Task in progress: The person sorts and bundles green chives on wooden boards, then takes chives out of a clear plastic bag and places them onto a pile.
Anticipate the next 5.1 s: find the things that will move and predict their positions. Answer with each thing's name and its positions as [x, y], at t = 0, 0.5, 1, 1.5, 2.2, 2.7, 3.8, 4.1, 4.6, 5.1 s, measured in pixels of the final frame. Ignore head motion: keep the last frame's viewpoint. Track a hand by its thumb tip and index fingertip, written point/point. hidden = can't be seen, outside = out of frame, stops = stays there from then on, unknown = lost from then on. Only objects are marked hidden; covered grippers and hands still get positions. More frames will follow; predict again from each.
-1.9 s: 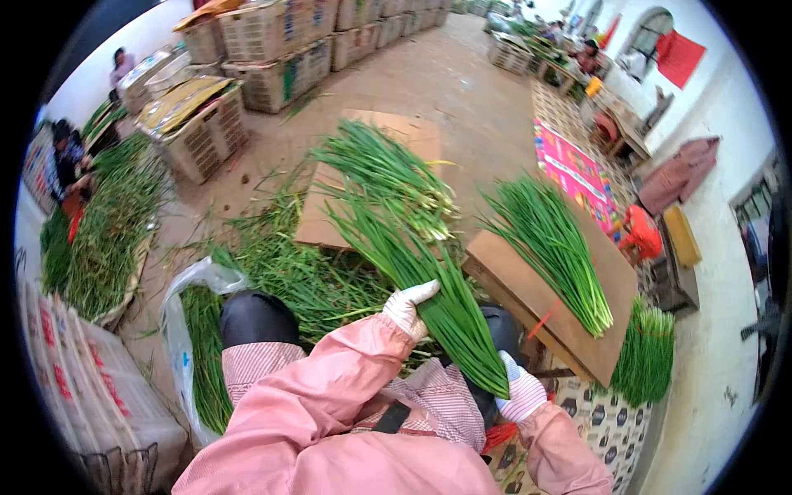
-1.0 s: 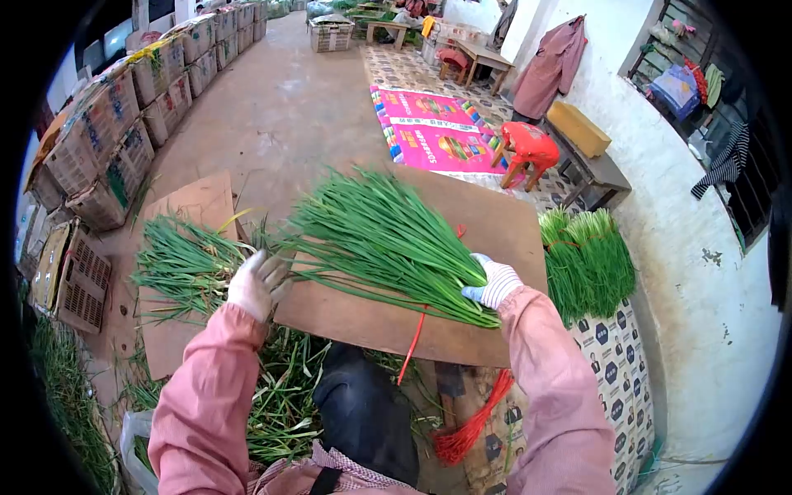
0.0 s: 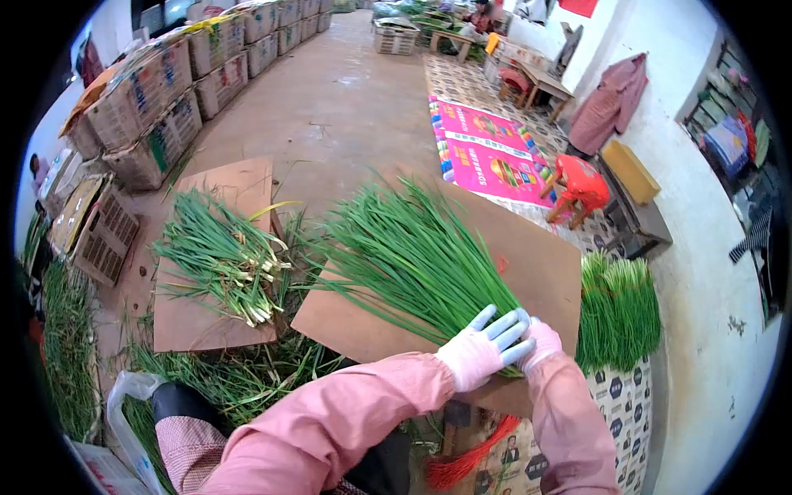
bunch of trimmed green chives: [421, 264] [419, 257] [431, 262] [434, 268] [436, 268] [437, 267] [435, 257] stops
pile of untrimmed chives: [225, 252] [225, 252] [225, 252] [225, 252] [225, 252] [225, 252] [199, 251] [201, 251] [168, 289] [164, 278]
left hand: [492, 370]/[533, 339] [484, 346]/[507, 300] [424, 317]/[433, 306] [389, 247]/[383, 227] [426, 265]/[419, 262] [436, 293]/[434, 286] [238, 381]/[243, 362] [208, 327]/[213, 319] [192, 323]/[192, 321] [195, 336]/[188, 311]
right hand: [513, 348]/[522, 319] [482, 363]/[510, 298] [478, 363]/[504, 300] [481, 357]/[505, 301] [482, 354]/[506, 299] [484, 355]/[509, 300] [233, 285]/[234, 231] [220, 288]/[230, 237] [199, 299]/[186, 273] [220, 252]/[225, 231]

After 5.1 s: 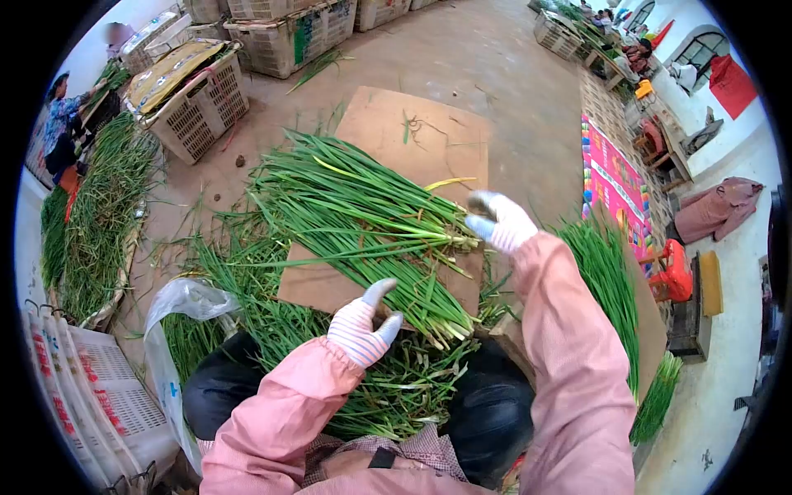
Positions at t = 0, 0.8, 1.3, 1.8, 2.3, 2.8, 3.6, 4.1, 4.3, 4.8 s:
handful of green chives: hidden hidden hidden hidden [385, 297] [326, 350] [229, 344] [351, 285] [261, 310] [357, 330]
left hand: [397, 321]/[390, 283] [379, 207]/[368, 171] [380, 295]/[387, 263] [398, 340]/[403, 320] [397, 318]/[405, 310] [362, 366]/[367, 360] [238, 343]/[248, 341] [374, 297]/[378, 291] [283, 309]/[282, 299] [384, 368]/[375, 371]
right hand: [464, 227]/[466, 199] [454, 298]/[446, 264] [463, 306]/[466, 299] [469, 267]/[476, 255] [425, 395]/[428, 362] [383, 371]/[377, 366] [416, 397]/[427, 385] [448, 317]/[458, 306] [460, 331]/[464, 313] [402, 415]/[410, 406]

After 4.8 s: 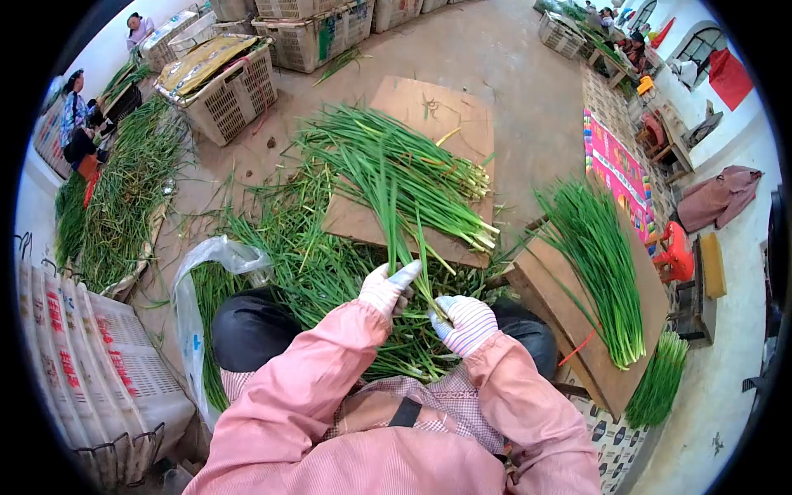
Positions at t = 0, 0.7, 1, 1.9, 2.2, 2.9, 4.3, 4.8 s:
handful of green chives: [396, 235] [302, 220] [398, 227] [353, 229] [325, 239] [395, 231] [354, 217] [366, 255]
left hand: [418, 264]/[409, 274] [335, 211]/[342, 210] [433, 257]/[438, 259] [396, 249]/[401, 248] [373, 255]/[379, 250] [430, 263]/[425, 264] [366, 235]/[379, 230] [400, 267]/[403, 264]
right hand: [432, 316]/[438, 311] [471, 265]/[478, 261] [452, 279]/[463, 257] [470, 244]/[479, 239] [473, 243]/[481, 236] [434, 293]/[444, 289] [486, 224]/[491, 216] [483, 253]/[470, 267]

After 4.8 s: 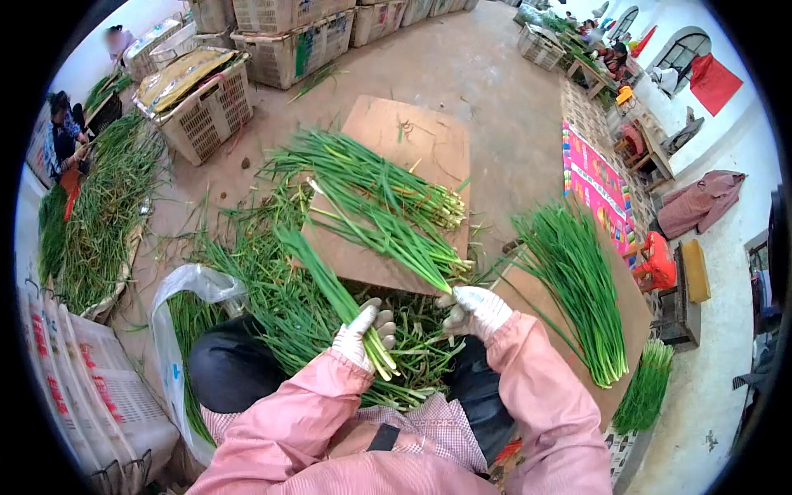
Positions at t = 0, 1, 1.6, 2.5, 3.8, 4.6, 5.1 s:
handful of green chives: [337, 295] [354, 255] [353, 243] [344, 250] [335, 286] [302, 268] [337, 329]
left hand: [371, 307]/[375, 301] [386, 277]/[390, 269] [389, 266]/[388, 260] [396, 284]/[391, 271] [381, 337]/[377, 324] [355, 297]/[353, 300] [365, 348]/[370, 346]
right hand: [457, 289]/[444, 303] [423, 331]/[425, 321] [458, 270]/[463, 266] [478, 256]/[477, 248] [398, 342]/[392, 331] [386, 368]/[400, 322] [402, 351]/[389, 356]

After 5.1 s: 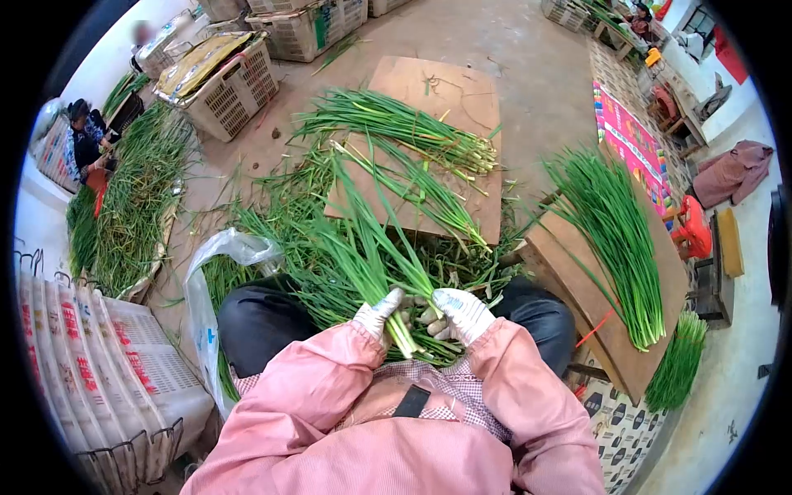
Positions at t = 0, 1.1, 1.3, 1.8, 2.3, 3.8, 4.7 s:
handful of green chives: [369, 272] [344, 251] [331, 251] [181, 216] [310, 222] [343, 225] [344, 220]
left hand: [397, 289]/[403, 290] [392, 280]/[396, 274] [382, 271]/[390, 272] [200, 191]/[215, 191] [321, 224]/[330, 233] [392, 266]/[385, 273] [384, 275]/[384, 264]
right hand: [435, 293]/[422, 301] [413, 289]/[412, 282] [422, 281]/[419, 277] [437, 367]/[435, 357] [481, 243]/[488, 231] [414, 292]/[412, 291] [397, 298]/[395, 292]

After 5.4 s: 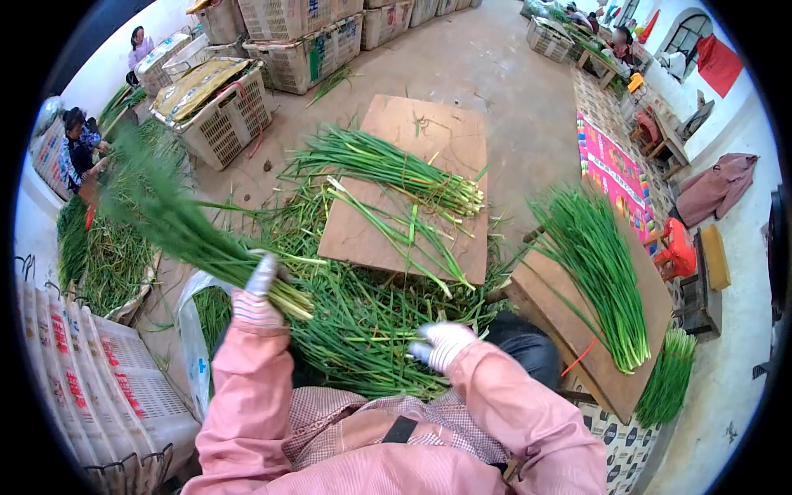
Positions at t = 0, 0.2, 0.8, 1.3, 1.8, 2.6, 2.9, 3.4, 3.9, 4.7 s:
pile of untrimmed chives: [394, 170] [394, 170] [376, 178] [375, 162] [367, 175] [348, 179] [345, 188] [328, 187] [326, 185] [363, 213]
handful of green chives: [210, 247] [222, 250] [236, 237] [246, 236] [264, 231] [258, 232] [253, 235] [247, 239] [243, 230] [258, 268]
left hand: [274, 259]/[269, 252] [274, 253]/[292, 242] [284, 254]/[290, 248] [291, 255]/[299, 252] [305, 258]/[313, 257] [299, 255]/[303, 247] [297, 258]/[293, 238] [291, 259]/[286, 241] [286, 264]/[287, 241] [323, 301]/[325, 295]
right hand: [416, 351]/[422, 335] [422, 266]/[447, 225] [416, 301]/[423, 289] [427, 206]/[441, 176] [411, 230]/[424, 217] [427, 252]/[411, 219] [472, 221]/[466, 197] [361, 217]/[371, 214] [358, 207]/[375, 207] [458, 282]/[462, 271]

